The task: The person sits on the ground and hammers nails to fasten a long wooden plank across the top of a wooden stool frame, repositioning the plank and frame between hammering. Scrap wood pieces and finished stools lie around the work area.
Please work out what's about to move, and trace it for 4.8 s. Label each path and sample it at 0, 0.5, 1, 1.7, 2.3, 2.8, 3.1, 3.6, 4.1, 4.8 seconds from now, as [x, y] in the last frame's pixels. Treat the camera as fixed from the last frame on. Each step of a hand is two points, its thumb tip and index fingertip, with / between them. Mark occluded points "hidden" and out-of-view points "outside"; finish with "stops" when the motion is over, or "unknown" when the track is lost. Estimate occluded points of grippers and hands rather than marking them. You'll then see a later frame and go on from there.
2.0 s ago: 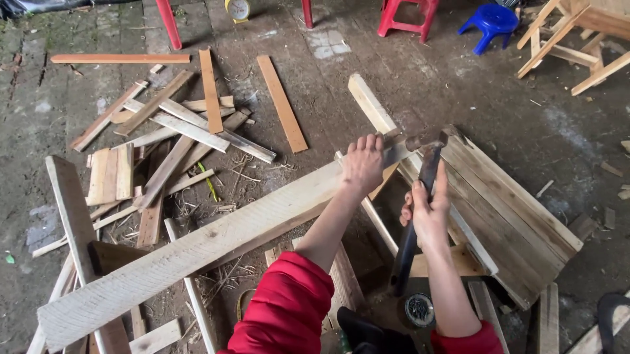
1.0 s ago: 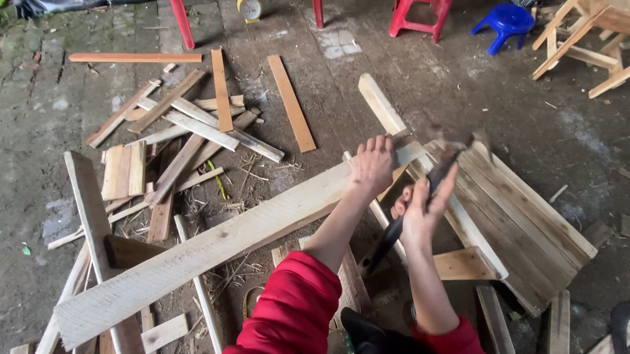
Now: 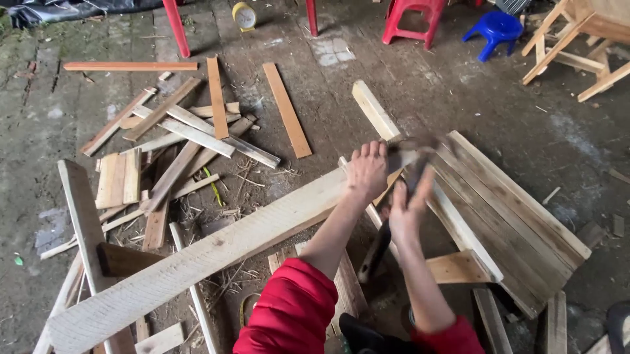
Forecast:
claw hammer with dark handle: [404, 197] [405, 184] [410, 190] [457, 189] [453, 190] [464, 200] [467, 203] [491, 214] [480, 205] [491, 215]
right hand: [408, 183]/[437, 168] [410, 169]/[434, 153] [414, 169]/[436, 153] [436, 171]/[438, 139] [433, 166]/[437, 134] [444, 177]/[448, 147] [444, 185]/[446, 148] [464, 183]/[465, 152] [453, 178]/[454, 145] [461, 189]/[461, 150]

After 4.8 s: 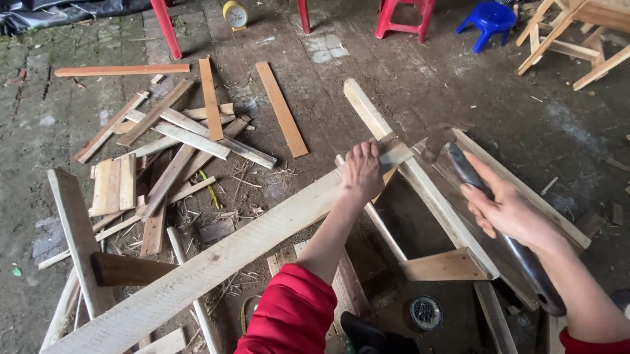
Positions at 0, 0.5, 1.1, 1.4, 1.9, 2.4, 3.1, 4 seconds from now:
claw hammer with dark handle: [494, 216] [485, 205] [493, 212] [458, 193] [428, 195] [431, 206] [420, 202] [417, 195]
right hand: [462, 190]/[461, 149] [456, 180]/[456, 146] [462, 188]/[461, 154] [426, 166]/[425, 136] [417, 178]/[431, 151] [418, 180]/[435, 153] [418, 175]/[442, 151] [414, 181]/[439, 160]

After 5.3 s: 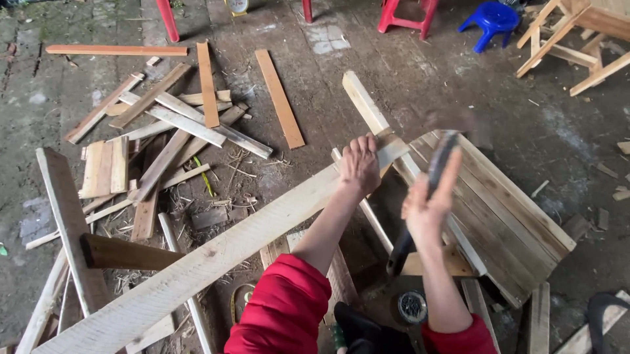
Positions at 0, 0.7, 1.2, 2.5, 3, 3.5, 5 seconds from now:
claw hammer with dark handle: [428, 187] [444, 186] [423, 189] [412, 195] [421, 195] [434, 206] [469, 283]
long pale wooden plank: [226, 249] [232, 250] [233, 247] [232, 257] [233, 255] [232, 257] [251, 211]
left hand: [368, 168]/[367, 135] [373, 171]/[371, 137] [374, 170]/[373, 137] [373, 171]/[369, 138] [372, 171]/[370, 139] [379, 181]/[373, 135] [208, 250]/[196, 222]
right hand: [421, 172]/[452, 150] [437, 164]/[470, 140] [422, 165]/[452, 143] [419, 168]/[445, 143] [429, 169]/[459, 149] [435, 180]/[460, 155] [466, 257]/[480, 234]

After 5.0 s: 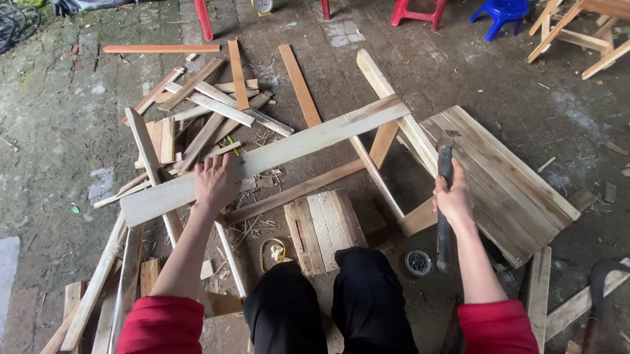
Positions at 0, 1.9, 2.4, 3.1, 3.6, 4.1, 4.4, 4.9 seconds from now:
long pale wooden plank: [271, 155] [283, 144] [262, 149] [258, 149] [268, 146] stops
left hand: [238, 184]/[229, 161] [132, 191]/[135, 186] [123, 199]/[119, 191] [124, 196]/[111, 192] [182, 181]/[138, 167] [173, 177]/[143, 171] stops
right hand: [441, 179]/[454, 162] [490, 167]/[485, 164] [386, 131]/[398, 99] [388, 132]/[393, 97] stops

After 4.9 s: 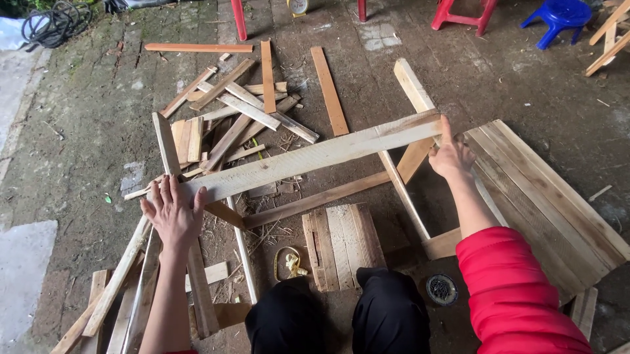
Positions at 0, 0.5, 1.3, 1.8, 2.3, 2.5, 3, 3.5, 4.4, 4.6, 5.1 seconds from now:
long pale wooden plank: [307, 159] [309, 160] [301, 162] [298, 163] [298, 163] [298, 164] [294, 166] [304, 160] [304, 159] [306, 159] [300, 163]
left hand: [203, 187]/[173, 176] [205, 186]/[175, 175] [203, 189]/[173, 178] [201, 190]/[172, 178] [201, 188]/[173, 178] [201, 188]/[173, 178] [159, 209]/[165, 206] [160, 203]/[166, 201] [168, 197]/[168, 196] [171, 200]/[158, 197] [201, 194]/[183, 179]
right hand: [434, 150]/[443, 116] [439, 147]/[447, 116] [430, 142]/[442, 120] [435, 131]/[441, 117] [433, 129]/[438, 117] [433, 128]/[439, 116] [435, 128]/[441, 116] [435, 130]/[444, 117] stops

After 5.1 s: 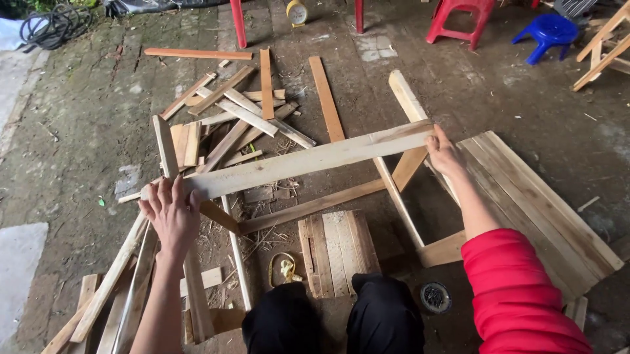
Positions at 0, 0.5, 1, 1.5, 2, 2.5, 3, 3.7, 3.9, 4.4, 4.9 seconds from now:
left hand: [196, 192]/[179, 177] [195, 189]/[179, 174] [199, 189]/[180, 174] [178, 191]/[151, 168] [205, 247]/[165, 234] [199, 234]/[186, 227] [197, 234]/[194, 232] [188, 234]/[190, 234] [190, 228]/[193, 223] [191, 229]/[192, 230] [190, 229]/[180, 221]
right hand: [431, 137]/[435, 127] [432, 135]/[435, 125] [431, 136]/[439, 120] [446, 161]/[460, 137] [470, 197]/[485, 178] [441, 177]/[460, 156] [444, 170]/[458, 161] [449, 174]/[452, 176] [450, 174]/[463, 162] [451, 176]/[456, 181] [447, 178]/[460, 169]

